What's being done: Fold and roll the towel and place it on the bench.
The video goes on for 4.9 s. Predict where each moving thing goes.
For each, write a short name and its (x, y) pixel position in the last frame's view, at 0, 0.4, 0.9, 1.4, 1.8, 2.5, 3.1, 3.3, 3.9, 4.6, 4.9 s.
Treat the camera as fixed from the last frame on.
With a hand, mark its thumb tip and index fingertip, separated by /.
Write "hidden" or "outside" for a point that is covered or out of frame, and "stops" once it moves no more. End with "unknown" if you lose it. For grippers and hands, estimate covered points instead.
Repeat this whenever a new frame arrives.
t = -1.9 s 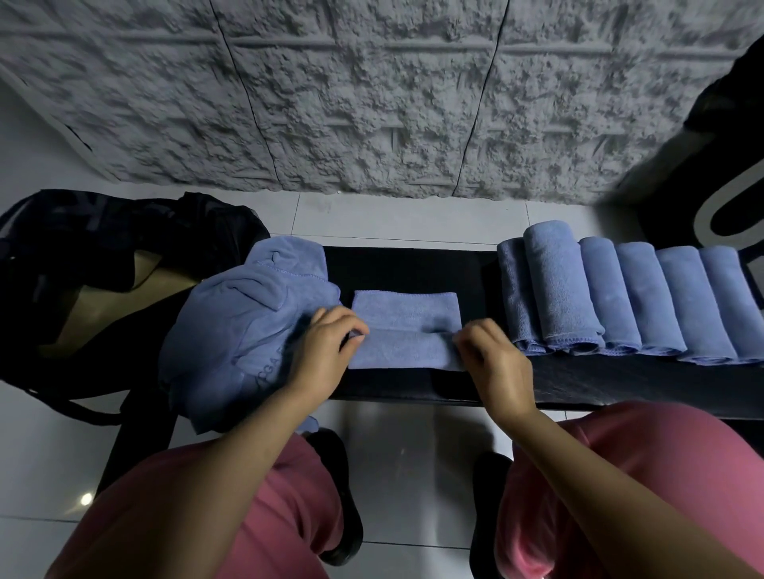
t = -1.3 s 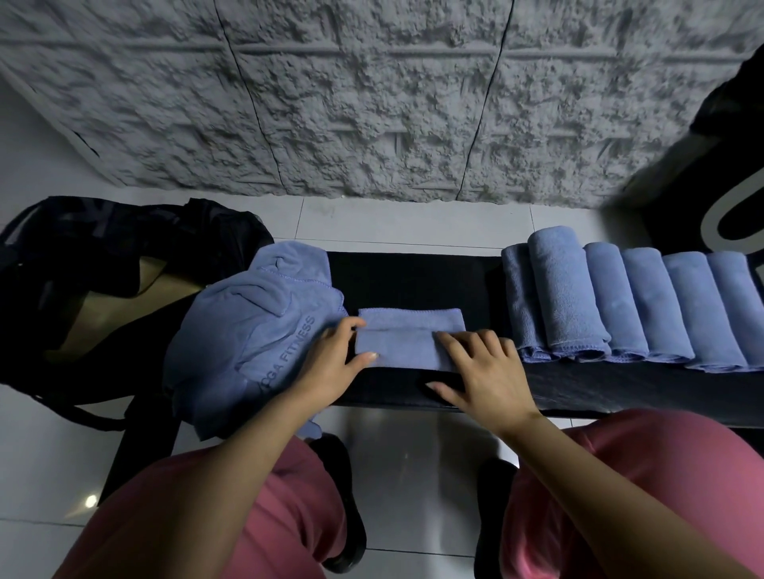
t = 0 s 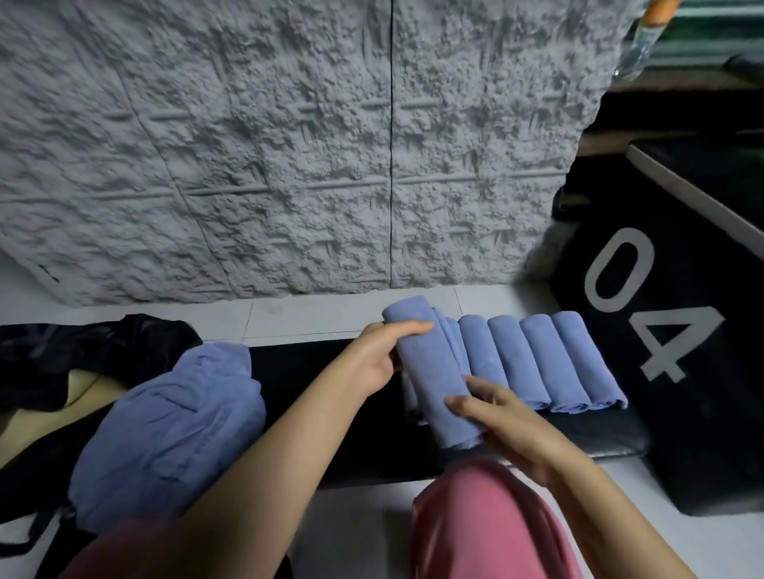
blue towel: (432, 372) (489, 339) (472, 338) (462, 355) stops
blue towel: (165, 439) (165, 439) (165, 439) (165, 439) (170, 440) (235, 391) (245, 395) (236, 403) (264, 364) (329, 390) (298, 329)
left hand: (432, 328)/(430, 328) (487, 307)/(459, 298) (441, 356)/(429, 328) (256, 417)/(252, 405) (207, 431)/(209, 420) (242, 352)/(226, 349) (274, 281)/(271, 299) (267, 281)/(259, 288) (145, 306)/(151, 304) (250, 325)/(225, 344) (180, 306)/(181, 300)
right hand: (442, 404)/(438, 403) (484, 362)/(486, 358) (478, 356)/(476, 340) (315, 395)/(314, 366) (268, 428)/(267, 407) (260, 318)/(268, 331) (255, 302)/(271, 266) (303, 283)/(276, 270) (366, 241)/(359, 239) (261, 239)/(254, 238) (369, 208)/(371, 187)

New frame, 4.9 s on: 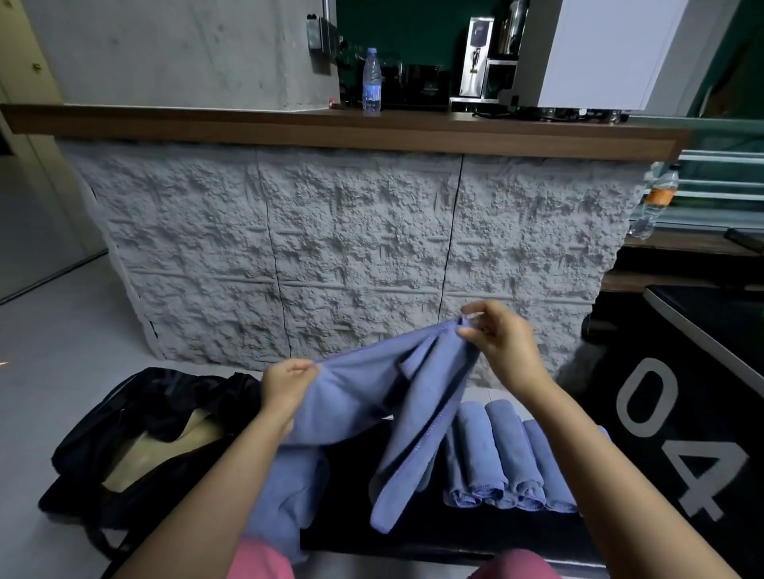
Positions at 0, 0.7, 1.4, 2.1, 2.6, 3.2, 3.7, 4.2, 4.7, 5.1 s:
blue towel: (394, 400) (383, 437) (370, 439) (392, 450) (371, 429) (359, 389) (356, 384) (373, 433) (373, 418) (380, 364)
left hand: (317, 372)/(316, 368) (342, 377)/(347, 379) (380, 344)/(388, 345) (376, 356)/(385, 348) (357, 311)/(363, 315) (256, 304)/(259, 299) (234, 329)/(241, 324) (362, 341)/(362, 340) (374, 350)/(379, 342) (329, 330)/(335, 320)
right hand: (457, 330)/(462, 320) (420, 359)/(424, 360) (388, 351)/(380, 347) (388, 350)/(408, 330) (391, 376)/(401, 371) (469, 370)/(476, 379) (475, 328)/(482, 344) (379, 341)/(385, 352) (395, 386)/(395, 323) (425, 319)/(426, 325)

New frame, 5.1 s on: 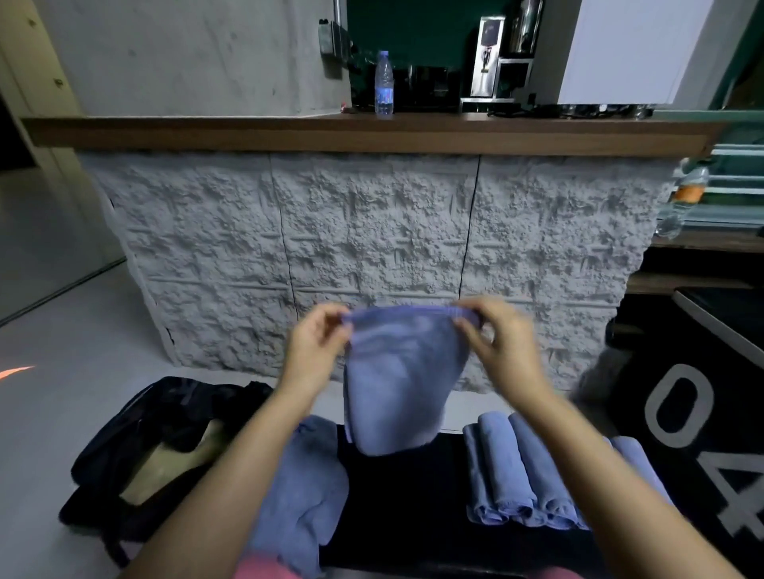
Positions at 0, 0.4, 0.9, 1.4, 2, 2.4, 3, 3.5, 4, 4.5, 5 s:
blue towel: (402, 376) (414, 468) (400, 378) (397, 463) (396, 467) (397, 462) (396, 467) (395, 460) (395, 473) (395, 471) (397, 486)
left hand: (349, 340)/(355, 331) (360, 384)/(362, 380) (357, 402)/(358, 396) (357, 501)/(357, 501) (352, 526)/(360, 519) (358, 492)/(362, 484) (362, 519)/(361, 514) (363, 495)/(357, 482) (361, 499)/(364, 496) (362, 511)/(368, 487) (365, 488)/(356, 488)
right hand: (450, 329)/(450, 335) (448, 387)/(461, 385) (447, 400)/(441, 396) (440, 501)/(436, 502) (435, 526)/(430, 514) (435, 493)/(433, 489) (437, 521)/(432, 511) (437, 498)/(430, 477) (439, 506)/(435, 501) (440, 523)/(428, 492) (433, 491)/(439, 489)

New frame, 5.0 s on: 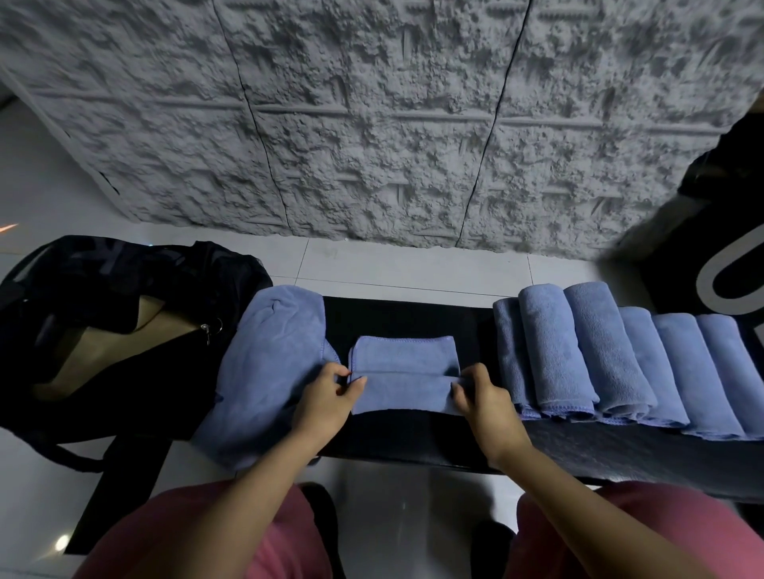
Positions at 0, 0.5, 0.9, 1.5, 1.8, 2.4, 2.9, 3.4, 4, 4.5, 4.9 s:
blue towel: (405, 376) (403, 372) (403, 372) (398, 411) (400, 404) (562, 361) (636, 353) (631, 337) (642, 373) stops
blue towel: (265, 371) (265, 371) (265, 371) (265, 371) (265, 371) (265, 371) (265, 371) (265, 371) (278, 370) (371, 394) (415, 397)
left hand: (363, 378)/(350, 377) (375, 405)/(368, 377) (364, 387)/(356, 355) (371, 369)/(370, 384) (369, 360)/(374, 359) (573, 287)/(545, 282) (595, 362)/(588, 323) (572, 365)/(560, 320) (302, 406)/(285, 373) (368, 355)/(373, 367) (372, 285)/(358, 299)
right hand: (453, 384)/(461, 381) (442, 404)/(444, 382) (424, 411)/(436, 361) (414, 431)/(428, 416) (432, 439)/(444, 422) (612, 401)/(605, 399) (663, 375)/(679, 378) (656, 356)/(674, 331) (348, 396)/(342, 363) (383, 346)/(370, 336) (427, 265)/(451, 289)

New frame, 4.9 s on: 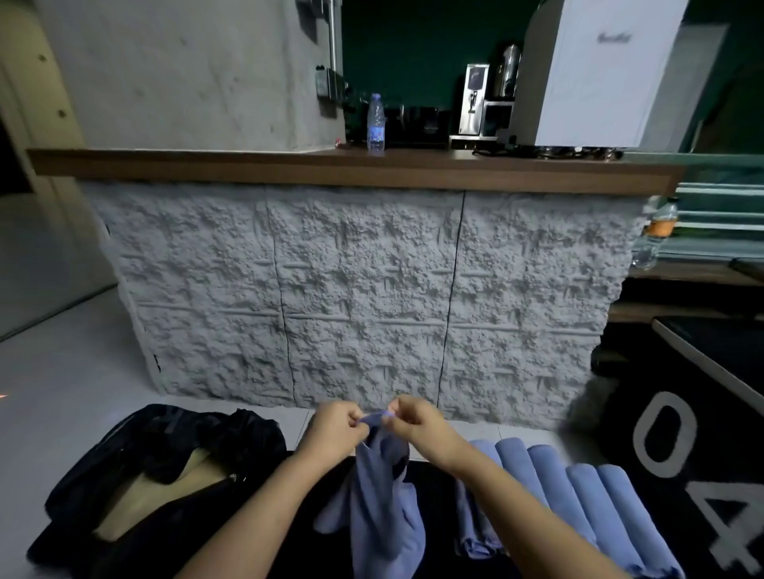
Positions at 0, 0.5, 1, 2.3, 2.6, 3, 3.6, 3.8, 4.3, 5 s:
blue towel: (382, 501) (387, 465) (428, 503) (381, 492) (380, 492) (390, 506) (422, 530) (429, 534) (396, 512) (369, 454)
left hand: (359, 429)/(352, 434) (311, 383)/(302, 391) (425, 376)/(429, 374) (334, 372)/(333, 371) (287, 372)/(285, 375) (336, 390)/(329, 383) (414, 416)/(414, 402) (411, 413)/(424, 400) (363, 360)/(372, 377) (250, 348)/(253, 340)
right hand: (384, 416)/(393, 426) (456, 371)/(462, 382) (418, 367)/(424, 369) (437, 437)/(441, 453) (461, 439)/(460, 422) (440, 438)/(431, 413) (405, 401)/(435, 410) (421, 390)/(450, 407) (424, 439)/(448, 446) (521, 418)/(526, 429)

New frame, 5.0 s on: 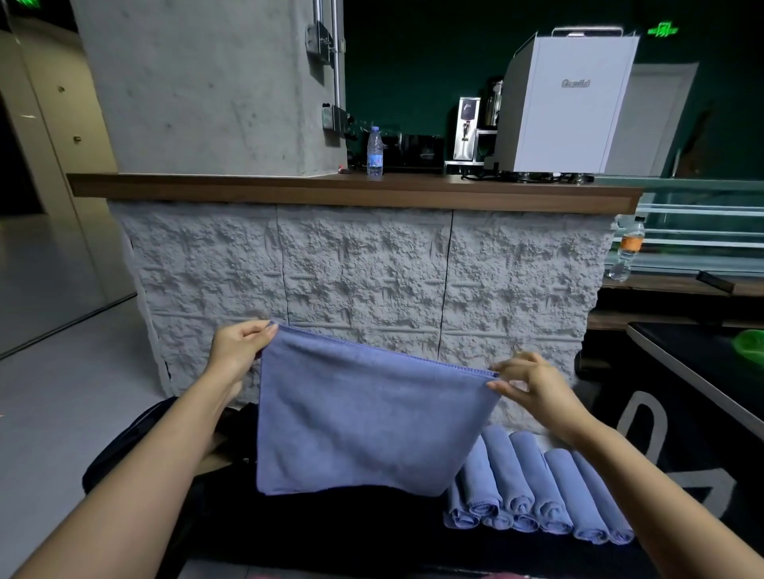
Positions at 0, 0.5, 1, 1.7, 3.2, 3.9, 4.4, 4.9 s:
blue towel: (368, 415) (384, 416) (390, 461) (382, 404) (383, 474) (378, 484) stops
left hand: (274, 330)/(275, 324) (274, 349)/(276, 347) (389, 347)/(392, 358) (333, 325)/(337, 316) (344, 508)/(347, 506) (340, 523)/(338, 516) (342, 514)/(348, 518) (347, 518)/(352, 515)
right hand: (485, 379)/(492, 392) (486, 357)/(498, 368) (393, 356)/(401, 366) (420, 335)/(432, 343) (420, 509)/(419, 510) (422, 523)/(416, 524) (414, 524)/(409, 521) (417, 540)/(410, 519)

